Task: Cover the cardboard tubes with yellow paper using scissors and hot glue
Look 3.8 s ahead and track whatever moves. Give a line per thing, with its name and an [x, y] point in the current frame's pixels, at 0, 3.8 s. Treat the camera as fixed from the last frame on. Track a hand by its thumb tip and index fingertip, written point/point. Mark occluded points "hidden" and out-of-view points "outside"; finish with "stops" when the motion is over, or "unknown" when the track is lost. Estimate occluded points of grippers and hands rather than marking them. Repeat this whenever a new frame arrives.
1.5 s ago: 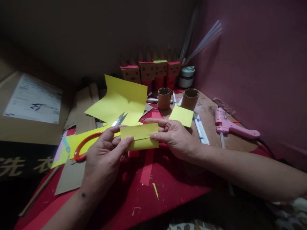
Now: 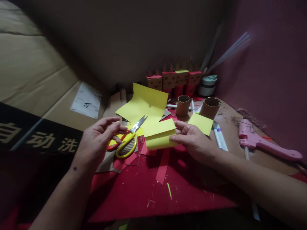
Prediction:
scissors with red and yellow handles: [128, 137] [118, 165]
left hand: [124, 124]/[123, 122] [101, 169]/[119, 147]

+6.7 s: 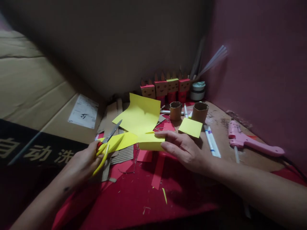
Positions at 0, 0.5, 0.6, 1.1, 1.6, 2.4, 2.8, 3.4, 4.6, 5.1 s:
cardboard tube wrapped in yellow paper: [152, 142] [153, 145] [154, 144] [159, 143] [159, 144] [161, 146] [160, 147] [160, 146] [158, 139] [159, 142]
pink hot glue gun: [242, 139] [242, 139] [242, 139] [242, 139] [242, 139] [242, 139] [242, 139] [242, 139] hidden [180, 159]
left hand: [106, 154]/[104, 145] [134, 144]/[136, 129] [143, 146]/[145, 132] [153, 145]/[155, 135] [155, 148]/[157, 138] [156, 147]/[158, 138] [157, 147]/[160, 138] [159, 152]/[160, 136] [151, 148]/[152, 132] [155, 152]/[156, 134]
right hand: [163, 146]/[155, 137] [162, 143]/[158, 133] [162, 143]/[158, 133] [164, 135]/[161, 132] [159, 141]/[161, 136] [159, 142]/[158, 134] [158, 137]/[163, 140] [160, 135]/[163, 138] unknown

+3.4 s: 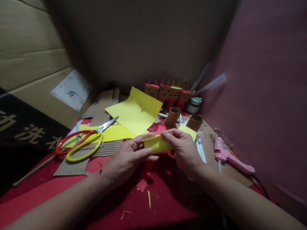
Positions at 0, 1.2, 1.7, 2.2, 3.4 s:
cardboard tube wrapped in yellow paper: [158, 144] [154, 137] [157, 141] [157, 143] [157, 143]
pink hot glue gun: [225, 154] hidden [179, 159] [174, 157] [178, 156]
left hand: [156, 149]/[159, 135] [147, 144]/[149, 130] [151, 149]/[154, 132] [153, 152]/[158, 133] [154, 152]/[159, 135]

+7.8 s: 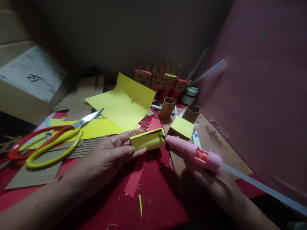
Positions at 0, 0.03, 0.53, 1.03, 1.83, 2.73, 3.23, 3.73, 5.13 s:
cardboard tube wrapped in yellow paper: [148, 140] [148, 140] [147, 139] [145, 140] [147, 147] [150, 150] [149, 148] [148, 148] [154, 147]
pink hot glue gun: [194, 153] [194, 153] [211, 145] [222, 140] [224, 145] stops
left hand: [142, 149]/[145, 128] [142, 149]/[145, 128] [141, 148]/[143, 128] [141, 145]/[142, 128] [142, 150]/[146, 134] [144, 141]/[147, 145] [147, 149]/[147, 138] [150, 150]/[145, 133] [155, 157]/[148, 132]

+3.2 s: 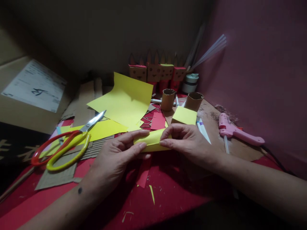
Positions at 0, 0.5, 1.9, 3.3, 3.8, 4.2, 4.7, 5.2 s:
cardboard tube wrapped in yellow paper: [153, 141] [152, 141] [157, 139] [147, 138] [157, 140] [156, 138] [144, 133] [155, 136]
left hand: [150, 143]/[150, 132] [153, 143]/[148, 127] [159, 149]/[150, 126] [150, 142]/[141, 121] [157, 152]/[149, 128] [157, 147]/[147, 124] [138, 136]/[135, 118] [141, 142]/[143, 121]
right hand: [162, 143]/[164, 144] [164, 146]/[162, 147] [161, 144]/[169, 138] [169, 151]/[158, 129] [159, 147]/[160, 128] [166, 145]/[161, 125] [169, 144]/[170, 116] [163, 146]/[162, 123]

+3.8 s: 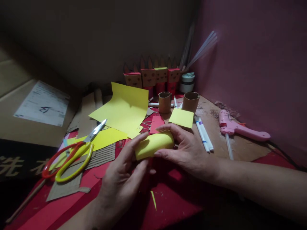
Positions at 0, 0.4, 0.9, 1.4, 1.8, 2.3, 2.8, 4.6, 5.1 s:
cardboard tube wrapped in yellow paper: [154, 145] [152, 143] [141, 140] [152, 142] [152, 145] [146, 166] [142, 160] [203, 88] [203, 88]
left hand: [154, 158]/[146, 134] [153, 153]/[143, 130] [134, 144]/[132, 125] [138, 149]/[140, 127] [129, 144]/[128, 129] [143, 162]/[147, 148] [143, 160]/[142, 148] unknown
right hand: [155, 153]/[155, 133] [163, 149]/[155, 131] [165, 149]/[164, 121] [160, 151]/[157, 128] [161, 144]/[157, 128] [157, 182]/[145, 145] [158, 182]/[149, 141] [206, 75]/[201, 75] [192, 103]/[191, 106]

